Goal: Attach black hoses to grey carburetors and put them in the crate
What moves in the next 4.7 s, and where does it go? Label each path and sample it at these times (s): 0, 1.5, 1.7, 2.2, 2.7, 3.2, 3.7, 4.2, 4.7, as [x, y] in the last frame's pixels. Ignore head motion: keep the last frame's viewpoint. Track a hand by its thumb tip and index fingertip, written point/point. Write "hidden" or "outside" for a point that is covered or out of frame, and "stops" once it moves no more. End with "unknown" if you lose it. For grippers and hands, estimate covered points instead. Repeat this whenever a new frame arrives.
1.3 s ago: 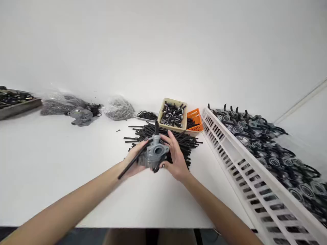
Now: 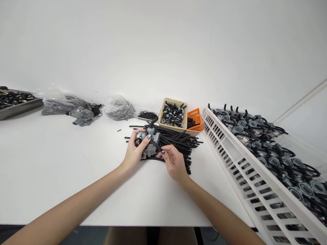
grey carburetor: [149, 144] [154, 146] [153, 148] [153, 146] [152, 141] [232, 79] [266, 139] [254, 135] [263, 135]
black hose: [157, 146] [164, 144] [163, 145] hidden hidden hidden hidden hidden hidden
left hand: [151, 136]/[145, 132] [154, 139]/[152, 137] [153, 139]/[152, 137] [155, 143]/[152, 133] [147, 133]/[145, 125] [149, 136]/[151, 124] [155, 141]/[157, 132] [162, 148]/[163, 139] [163, 150]/[165, 141]
right hand: [163, 152]/[160, 152] [158, 151]/[161, 139] [158, 152]/[162, 140] [158, 150]/[162, 138] [149, 152]/[158, 129] [225, 93]/[231, 72] [265, 146]/[261, 132] [253, 140]/[252, 126] [260, 141]/[262, 124]

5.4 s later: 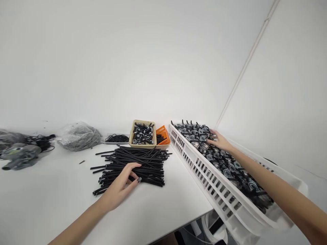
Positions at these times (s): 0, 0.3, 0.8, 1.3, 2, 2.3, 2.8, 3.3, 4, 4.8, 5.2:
grey carburetor: [21, 157] [21, 157] [21, 157] [21, 157] [18, 157] [14, 159] [131, 200] [146, 184] [143, 182] stops
metal cap with black elbow: hidden hidden [148, 139] [153, 147] [151, 154] [151, 155] [152, 154] [153, 154] [146, 163] stops
left hand: [138, 180]/[142, 167] [138, 184]/[144, 177] [134, 181]/[140, 177] [124, 173]/[129, 169] [11, 170]/[8, 174] [16, 164]/[10, 172] [127, 186]/[121, 194] [150, 191]/[147, 170] [145, 181]/[145, 172] stops
right hand: [207, 139]/[209, 129] [179, 131]/[175, 129] [148, 142]/[148, 141] [153, 146]/[152, 142] [151, 153]/[149, 148] [151, 154]/[149, 149] [154, 153]/[152, 148] [155, 151]/[154, 147] [149, 159]/[145, 155] [146, 164]/[142, 156] [144, 164]/[140, 154]

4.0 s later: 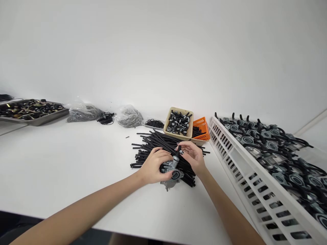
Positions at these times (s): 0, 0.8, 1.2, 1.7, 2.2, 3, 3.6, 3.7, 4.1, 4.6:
right hand: [181, 151]/[178, 145] [177, 156]/[174, 146] [175, 155]/[172, 143] [179, 153]/[174, 144] [176, 155]/[173, 144] [177, 157]/[173, 147] [178, 159]/[171, 149] [178, 159]/[171, 150] [177, 161]/[174, 157] [178, 161]/[174, 157]

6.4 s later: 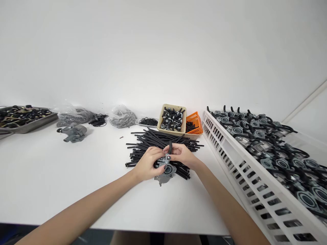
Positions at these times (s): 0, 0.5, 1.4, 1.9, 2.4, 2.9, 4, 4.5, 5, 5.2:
grey carburetor: [165, 169] [165, 169] [164, 169] [164, 170] [164, 170] [165, 172] hidden hidden [162, 163] [163, 169]
right hand: [166, 160]/[165, 152] [170, 156]/[165, 153] [166, 160]/[167, 153] [173, 159]/[169, 155] [169, 160]/[164, 156] [167, 163]/[165, 156] [175, 168]/[165, 159] unknown

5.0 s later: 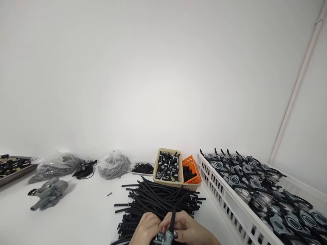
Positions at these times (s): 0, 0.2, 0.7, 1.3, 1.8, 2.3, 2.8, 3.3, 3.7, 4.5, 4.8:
grey carburetor: [163, 240] outside outside outside outside outside outside outside outside outside outside
metal cap with black elbow: [172, 223] [174, 226] [174, 232] [172, 227] [170, 227] [174, 233] [174, 232] [176, 234] [174, 231] [182, 225] outside
left hand: outside/[165, 240] outside/[166, 244] outside/[168, 242] outside/[168, 240] outside/[167, 240] outside/[169, 240] outside/[171, 237] outside/[170, 238] outside/[165, 228] [170, 240]/[177, 224] outside/[183, 239]
right hand: [174, 243]/[164, 233] outside/[167, 234] outside/[169, 233] [175, 242]/[170, 236] [173, 240]/[166, 241] [174, 232]/[172, 235] [177, 238]/[173, 232] [178, 237]/[174, 235] outside [178, 200]/[176, 204] [166, 218]/[166, 219]

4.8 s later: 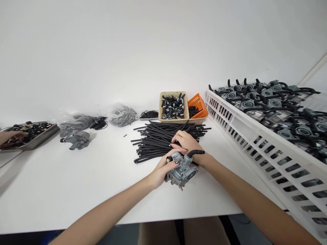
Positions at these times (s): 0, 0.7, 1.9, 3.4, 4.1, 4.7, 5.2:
grey carburetor: [181, 171] [159, 144] [148, 138] [149, 140] [152, 142] [159, 146] [159, 147]
metal cap with black elbow: [193, 154] [158, 124] [142, 122] [140, 123] [146, 121] [158, 125] [160, 125]
black hose: hidden hidden [187, 131] [202, 150] [197, 147] [173, 131] [168, 154]
left hand: [179, 162]/[186, 152] [153, 137]/[154, 130] [140, 133]/[141, 130] [139, 137]/[141, 133] [143, 135]/[148, 132] [149, 138]/[155, 133] [145, 133]/[159, 135]
right hand: [172, 143]/[172, 144] [192, 124]/[189, 112] [176, 133]/[176, 134] [163, 148]/[168, 150] [164, 148]/[167, 149] [168, 141]/[174, 136] [168, 145]/[169, 139]

